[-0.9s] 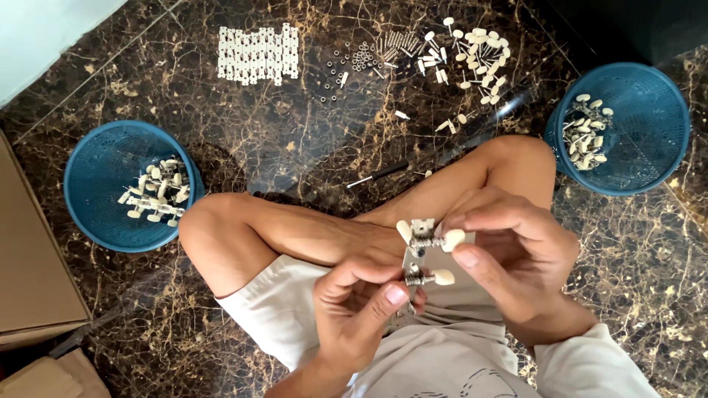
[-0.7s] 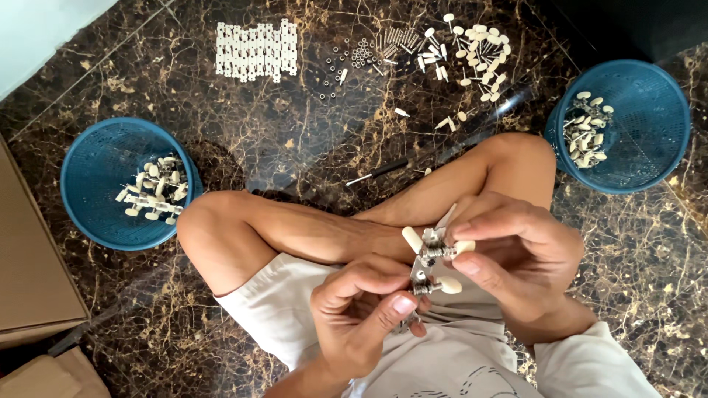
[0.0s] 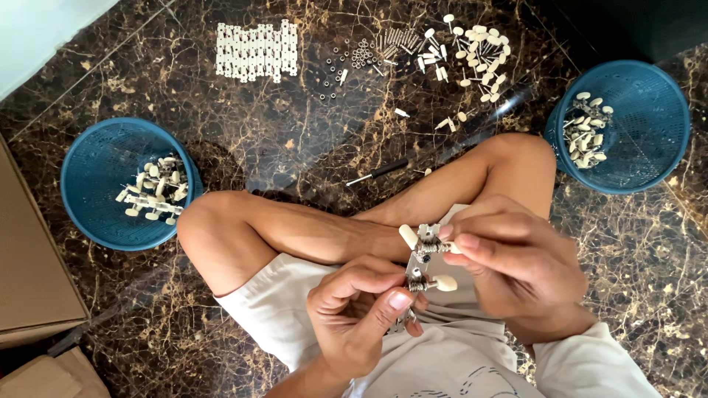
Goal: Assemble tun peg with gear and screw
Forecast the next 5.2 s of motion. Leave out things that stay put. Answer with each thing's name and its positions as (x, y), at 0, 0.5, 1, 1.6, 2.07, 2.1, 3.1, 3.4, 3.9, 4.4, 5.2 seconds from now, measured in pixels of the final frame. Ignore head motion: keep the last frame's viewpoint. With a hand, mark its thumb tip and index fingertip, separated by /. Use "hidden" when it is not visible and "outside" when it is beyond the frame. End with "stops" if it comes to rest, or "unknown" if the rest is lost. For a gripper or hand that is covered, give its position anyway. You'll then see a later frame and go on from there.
metal guitar tuner plate with cream pegs: (418, 269) (416, 265) (416, 262) (413, 261) (413, 260) (413, 260) (414, 262) (409, 258) (412, 262) (409, 262) (401, 257)
left hand: (404, 297)/(400, 288) (402, 291)/(401, 281) (404, 284)/(403, 275) (398, 284)/(397, 274) (400, 282)/(400, 274) (400, 282)/(400, 274) (414, 277)/(404, 273) (415, 274)/(401, 272) (416, 278)/(404, 279) (415, 277)/(399, 275) (404, 281)/(390, 268)
right hand: (449, 254)/(462, 240) (452, 250)/(452, 230) (453, 249)/(458, 224) (433, 238)/(450, 225) (430, 239)/(453, 221) (431, 238)/(453, 221) (427, 225)/(441, 210) (425, 227)/(436, 207) (442, 234)/(430, 220) (437, 221)/(437, 245) (451, 229)/(443, 246)

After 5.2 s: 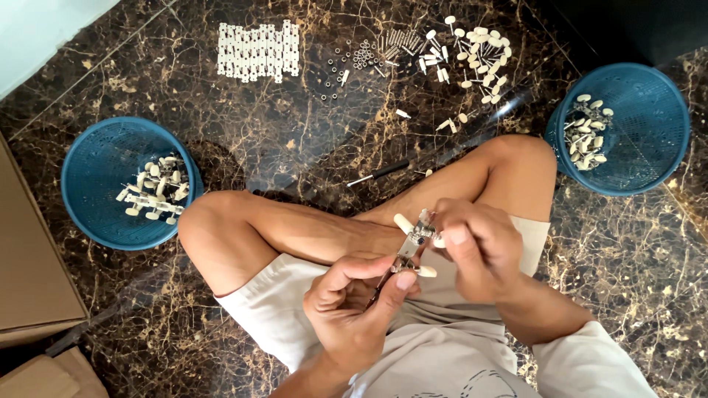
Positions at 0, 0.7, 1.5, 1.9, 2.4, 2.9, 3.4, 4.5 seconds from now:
metal guitar tuner plate with cream pegs: (405, 255) (405, 253) (405, 249) (404, 249) (398, 236) (414, 248) (434, 260) (467, 295)
left hand: (407, 279)/(393, 267) (407, 278)/(391, 264) (406, 272)/(392, 260) (405, 270)/(392, 258) (389, 266)/(387, 245) (416, 279)/(405, 260) (433, 295)/(428, 277) (457, 336)/(450, 315)
right hand: (455, 228)/(446, 245) (437, 240)/(423, 249) (443, 236)/(448, 245) (434, 242)/(442, 233) (406, 258)/(409, 236) (423, 264)/(457, 221) (438, 283)/(446, 226) (465, 329)/(470, 240)

